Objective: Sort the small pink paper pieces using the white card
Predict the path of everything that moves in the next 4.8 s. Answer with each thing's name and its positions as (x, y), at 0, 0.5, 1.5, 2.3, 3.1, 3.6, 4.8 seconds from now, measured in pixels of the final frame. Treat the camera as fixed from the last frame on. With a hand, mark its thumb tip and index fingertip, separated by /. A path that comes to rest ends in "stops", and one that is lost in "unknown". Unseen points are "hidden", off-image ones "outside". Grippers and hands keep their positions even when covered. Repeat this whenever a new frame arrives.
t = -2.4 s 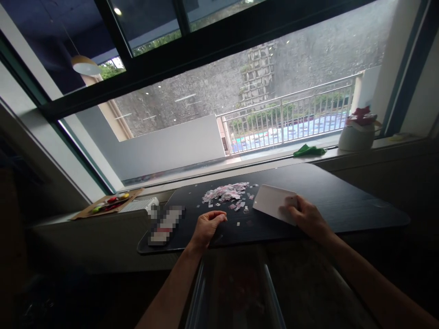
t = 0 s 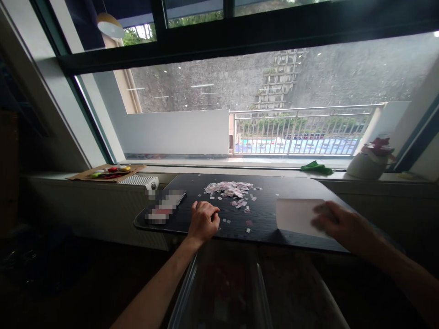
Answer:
white card: (280, 217) (286, 222) (240, 204) (282, 220) (294, 226) (260, 221) (257, 222)

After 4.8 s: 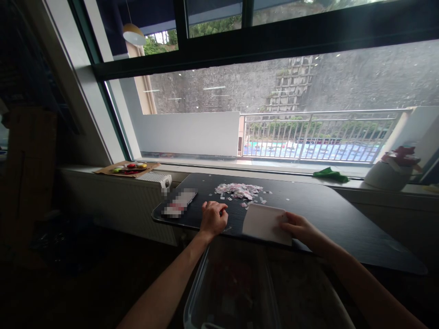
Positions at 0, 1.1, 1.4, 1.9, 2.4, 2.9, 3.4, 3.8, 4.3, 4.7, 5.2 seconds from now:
white card: (266, 224) (274, 207) (275, 207) (270, 211) (271, 210) (292, 217) (289, 205) (313, 213) (319, 224) (325, 227) (327, 225)
right hand: (276, 226)/(272, 220) (288, 212)/(285, 206) (289, 211)/(286, 205) (283, 215)/(280, 207) (285, 215)/(282, 207) (308, 220)/(304, 212) (303, 211)/(305, 208) (326, 220)/(328, 215) (335, 227)/(334, 221) (342, 230)/(342, 226) (343, 230)/(343, 224)

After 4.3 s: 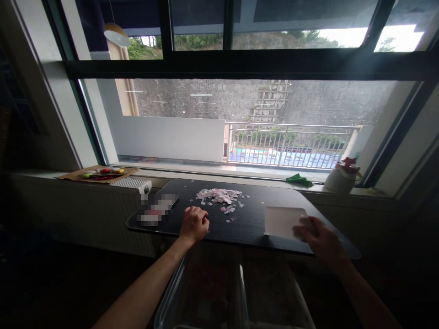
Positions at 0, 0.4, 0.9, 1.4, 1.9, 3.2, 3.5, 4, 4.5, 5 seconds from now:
white card: (286, 223) (291, 226) (292, 224) (288, 231) (291, 234) (294, 231) (286, 235) (277, 224) (252, 214) (238, 223)
left hand: (205, 219)/(209, 218) (204, 218)/(208, 218) (206, 216)/(210, 214) (252, 231)/(260, 230) (261, 243)/(268, 242) (242, 234)/(244, 229) (215, 216)/(217, 212) (212, 217)/(215, 212) stops
right hand: (298, 225)/(297, 220) (303, 227)/(304, 224) (303, 227)/(304, 222) (300, 234)/(300, 230) (307, 238)/(306, 234) (308, 237)/(309, 233) (299, 240)/(300, 235) (288, 229)/(289, 226) (261, 218)/(263, 216) (249, 227)/(250, 222)

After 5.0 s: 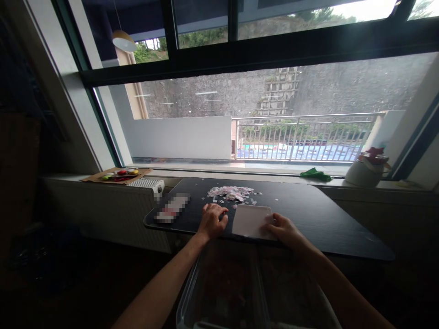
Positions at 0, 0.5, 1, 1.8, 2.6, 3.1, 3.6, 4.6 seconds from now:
white card: (252, 221) (265, 225) (255, 225) (261, 199) (259, 206) (256, 206) (249, 208) (250, 221)
left hand: (225, 216)/(229, 213) (225, 216)/(229, 214) (225, 215)/(229, 214) (226, 218)/(229, 215) (228, 220)/(232, 217) (230, 221)/(233, 220) (225, 218)/(227, 219) (217, 218)/(220, 216)
right hand: (264, 225)/(265, 219) (276, 230)/(277, 225) (267, 228)/(267, 222) (267, 205)/(268, 201) (266, 212)/(266, 210) (267, 211)/(265, 210) (258, 211)/(258, 209) (260, 225)/(258, 221)

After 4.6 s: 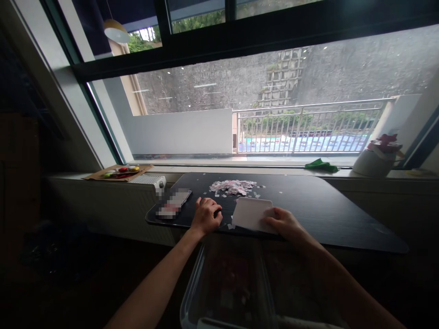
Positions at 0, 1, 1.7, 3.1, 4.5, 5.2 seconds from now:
white card: (253, 215) (250, 214) (258, 207) (250, 218) (268, 202) (258, 203)
right hand: (264, 219)/(262, 215) (258, 218)/(258, 213) (269, 211)/(268, 207) (261, 222)/(259, 216) (277, 207)/(276, 204) (271, 208)/(269, 204)

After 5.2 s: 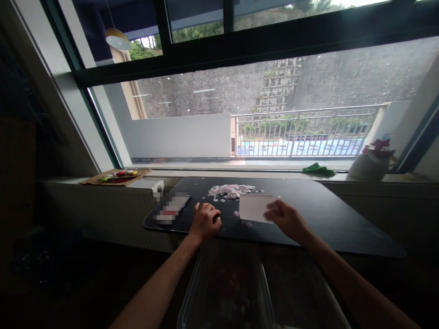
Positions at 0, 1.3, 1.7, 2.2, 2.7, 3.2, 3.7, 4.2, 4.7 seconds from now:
white card: (257, 207) (272, 224) (265, 226) (250, 210) (250, 207) (248, 208) (252, 206) (259, 206) (256, 217)
right hand: (270, 212)/(268, 209) (285, 228)/(284, 225) (278, 230)/(275, 225) (262, 212)/(262, 209) (262, 210)/(260, 206) (260, 211)/(259, 208) (263, 210)/(261, 206) (269, 211)/(268, 208) (266, 222)/(266, 218)

